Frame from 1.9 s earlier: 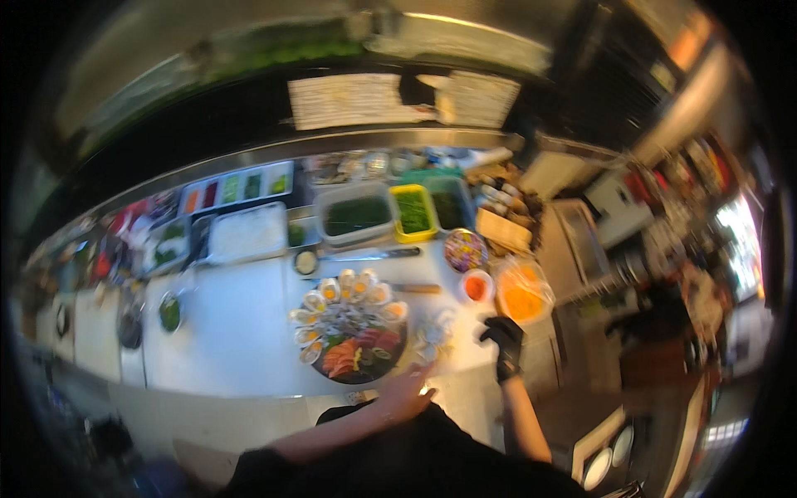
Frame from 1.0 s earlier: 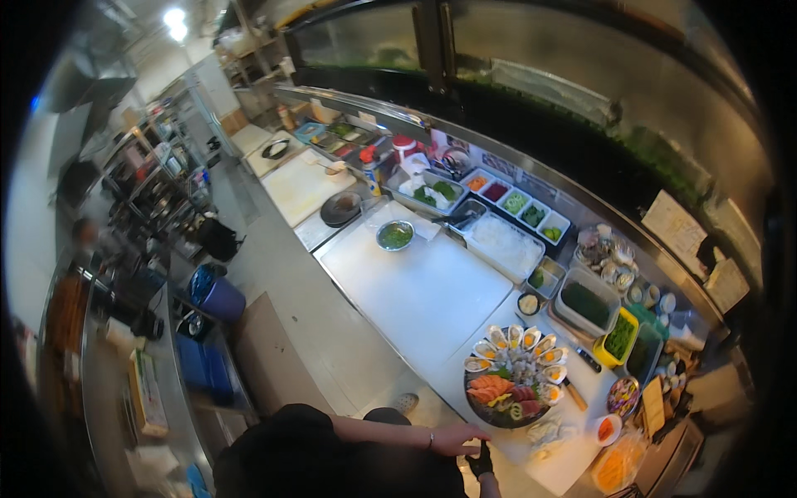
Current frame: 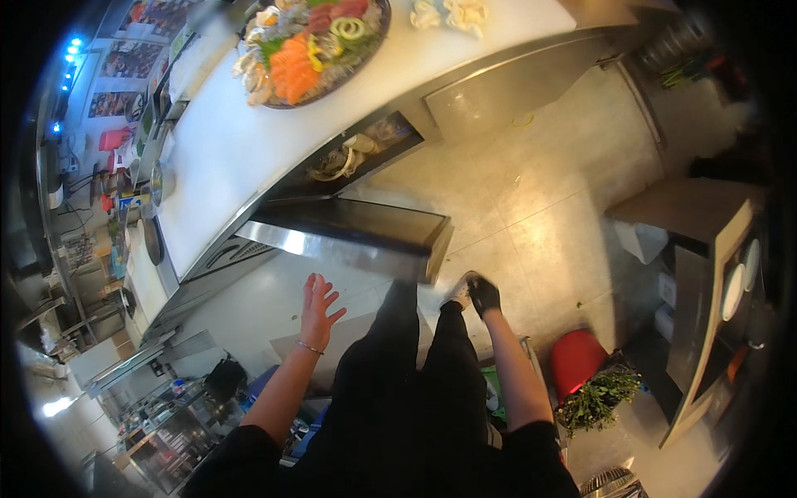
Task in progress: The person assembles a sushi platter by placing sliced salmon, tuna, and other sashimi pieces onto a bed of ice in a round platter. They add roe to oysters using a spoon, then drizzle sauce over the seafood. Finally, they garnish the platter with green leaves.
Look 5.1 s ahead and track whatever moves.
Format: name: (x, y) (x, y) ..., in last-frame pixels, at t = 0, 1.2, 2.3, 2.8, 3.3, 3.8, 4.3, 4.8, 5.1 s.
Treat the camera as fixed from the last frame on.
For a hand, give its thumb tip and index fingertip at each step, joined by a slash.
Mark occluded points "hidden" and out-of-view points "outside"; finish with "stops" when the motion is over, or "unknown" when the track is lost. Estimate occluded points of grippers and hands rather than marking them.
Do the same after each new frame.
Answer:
translucent squeeze bottle: hidden (380, 167) (563, 295) outside outside outside outside outside outside
stainless steel fridge door: (349, 239) (313, 279) (300, 191) hidden hidden hidden hidden hidden hidden
left hand: (315, 277)/(319, 277) (317, 321)/(276, 320) (434, 299)/(420, 188) (329, 146)/(327, 62) (233, 139)/(211, 138) stops
right hand: (468, 283)/(473, 285) (371, 173)/(382, 155) (522, 245)/(661, 59) outside (441, 5)/outside outside outside outside outside

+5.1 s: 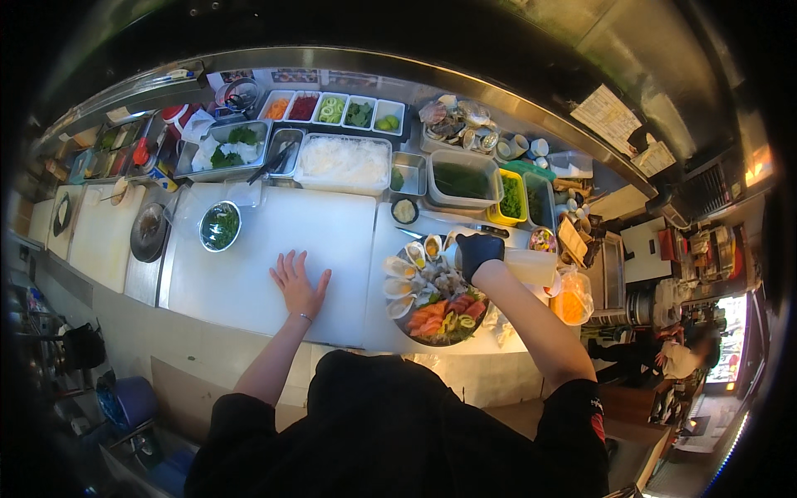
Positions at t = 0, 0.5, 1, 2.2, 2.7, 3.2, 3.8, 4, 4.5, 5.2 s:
translucent squeeze bottle: (511, 264) (492, 262) (489, 279) (482, 310) (481, 342) (475, 363) (438, 364) (383, 339) (289, 240) (302, 247)
right hand: (464, 262)/(460, 245) (446, 266)/(440, 250) (441, 281)/(438, 276) (438, 310)/(433, 297) (441, 332)/(439, 308) (438, 342)/(440, 323) (414, 354)/(441, 323) (358, 346)/(396, 304) (535, 302)/(548, 298) (564, 296)/(561, 291)

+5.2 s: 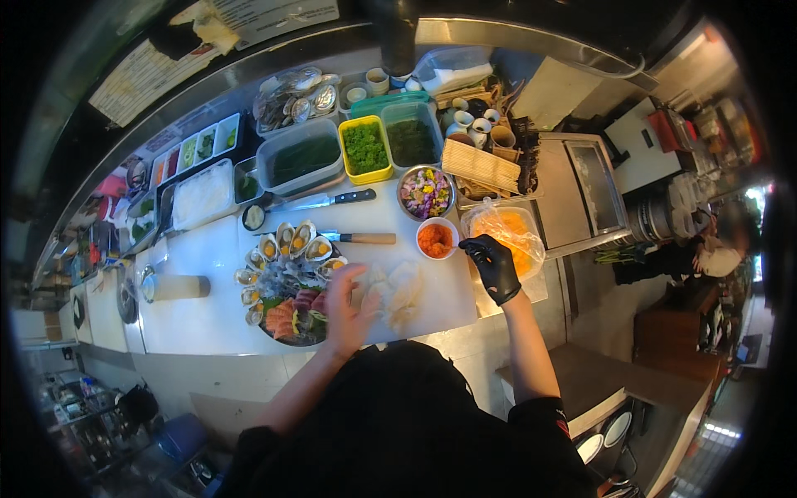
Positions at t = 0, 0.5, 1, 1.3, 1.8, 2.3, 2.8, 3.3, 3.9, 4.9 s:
small metal spoon: (451, 245) (450, 250) (461, 243) (442, 244) (364, 266) (365, 263) (343, 243) (345, 244) (329, 230) (310, 231)
crumpled white cloth: (394, 293) (401, 282) (393, 287) (353, 305) stops
left hand: (371, 292)/(359, 269) (407, 305)/(399, 279) (399, 314)/(400, 294) (331, 305)/(327, 291) (332, 275)/(331, 270) (331, 276)/(328, 269) (316, 251)/(314, 244) (317, 252)/(314, 248) (308, 236)/(306, 232) (290, 240)/(288, 235)
right hand: (470, 251)/(463, 245) (476, 253)/(466, 247) (490, 245)/(482, 238) (476, 248)/(468, 240) (392, 257)/(381, 258) (392, 255)/(381, 255) (365, 238)/(358, 234) (368, 240)/(363, 235) (347, 229)/(343, 224) (325, 231)/(321, 222)

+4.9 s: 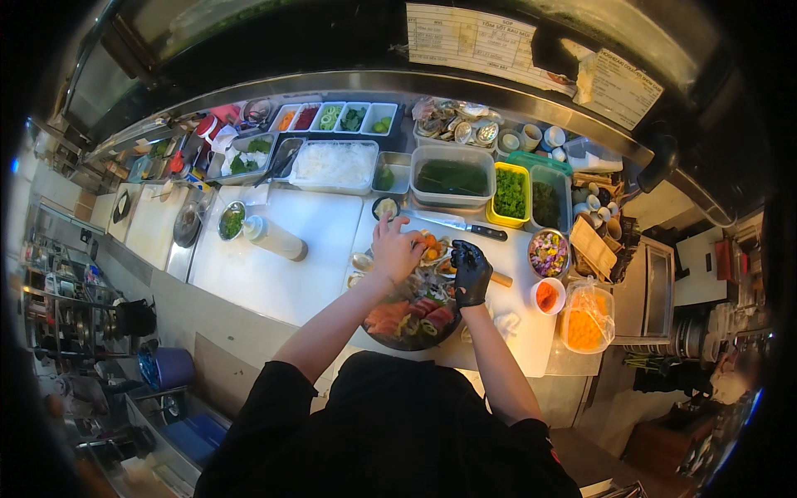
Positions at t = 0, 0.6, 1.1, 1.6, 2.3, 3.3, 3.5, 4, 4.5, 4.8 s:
small metal spoon: (443, 247) (415, 248) (416, 248) (394, 251) (563, 297) (465, 259) (403, 256) (394, 260) (382, 278) (379, 277)
left hand: (420, 246)/(420, 241) (401, 246)/(400, 240) (394, 246)/(391, 241) (383, 247)/(368, 226) (355, 264)/(349, 254) (354, 268)/(351, 261) (356, 264)/(353, 258) (362, 263)/(358, 257) (357, 283)/(352, 278) (357, 282)/(351, 277)
right hand: (458, 252)/(456, 243) (432, 253)/(429, 245) (439, 250)/(438, 242) (412, 253)/(409, 245) (581, 304)/(574, 298) (503, 262)/(492, 257) (426, 250)/(418, 248) (412, 257)/(407, 252) (397, 276)/(393, 271) (399, 278)/(394, 271)

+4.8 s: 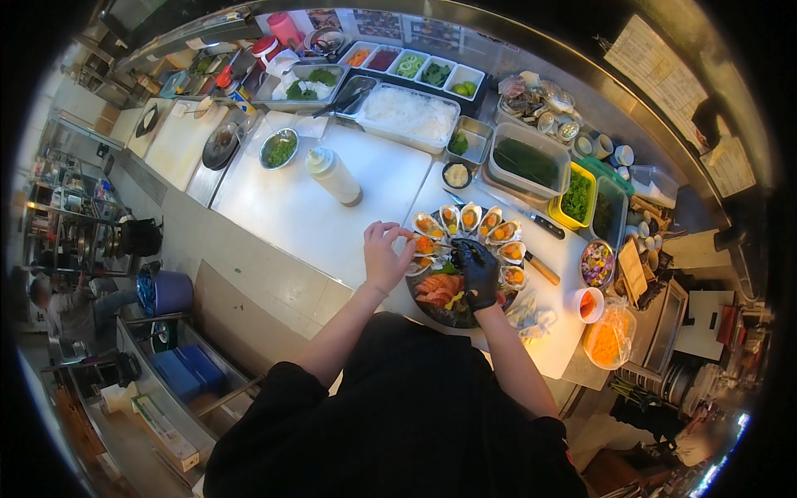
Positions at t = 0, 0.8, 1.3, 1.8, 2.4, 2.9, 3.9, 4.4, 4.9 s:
small metal spoon: (438, 244) (449, 254) (439, 265) hidden hidden (621, 309) (596, 327) stops
left hand: (412, 244)/(407, 237) (401, 250)/(392, 237) (408, 265)/(391, 240) (414, 253)/(398, 231) (443, 252)/(437, 239) (428, 280)/(431, 270) (344, 94)/(343, 89) (360, 104)/(362, 103) (356, 94)/(358, 92)
right hand: (460, 250)/(456, 241) (464, 255)/(460, 249) (467, 277)/(464, 265) (496, 262)/(500, 245) (546, 253)/(538, 241) (633, 334)/(631, 322) (612, 361)/(621, 351) (567, 373)/(573, 364) (561, 363)/(567, 353)

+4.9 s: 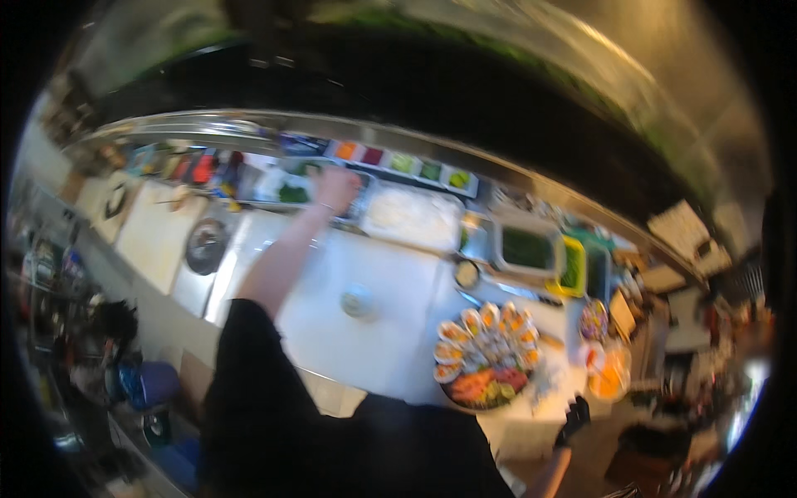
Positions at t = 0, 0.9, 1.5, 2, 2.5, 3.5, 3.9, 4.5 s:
translucent squeeze bottle: (357, 301) (357, 301) (357, 301) (357, 301) (362, 305) (382, 267) stops
crumpled white cloth: (548, 387) (533, 396) (417, 354) (412, 337) (304, 313) stops
metal bowl of chopped greens: (279, 261) (279, 261) (279, 261) (279, 261) (279, 261) (364, 364) (396, 376) (365, 354)
clear plastic wrap: hidden hidden (279, 261) (279, 261) (279, 261) (361, 365) (399, 377) (395, 367)
left hand: (352, 193)/(353, 190) (334, 385)/(340, 379) (413, 349)/(408, 331) (413, 344)/(417, 331) (314, 311)/(304, 300) (362, 357)/(360, 339) (372, 363)/(381, 355) (336, 352)/(352, 342)
right hand: (575, 407)/(577, 397) (520, 409)/(526, 398) (470, 452)/(472, 426) (479, 432)/(480, 418) (364, 295)/(381, 269) (385, 366)/(382, 348) (424, 388)/(421, 388) (461, 377)/(452, 377)

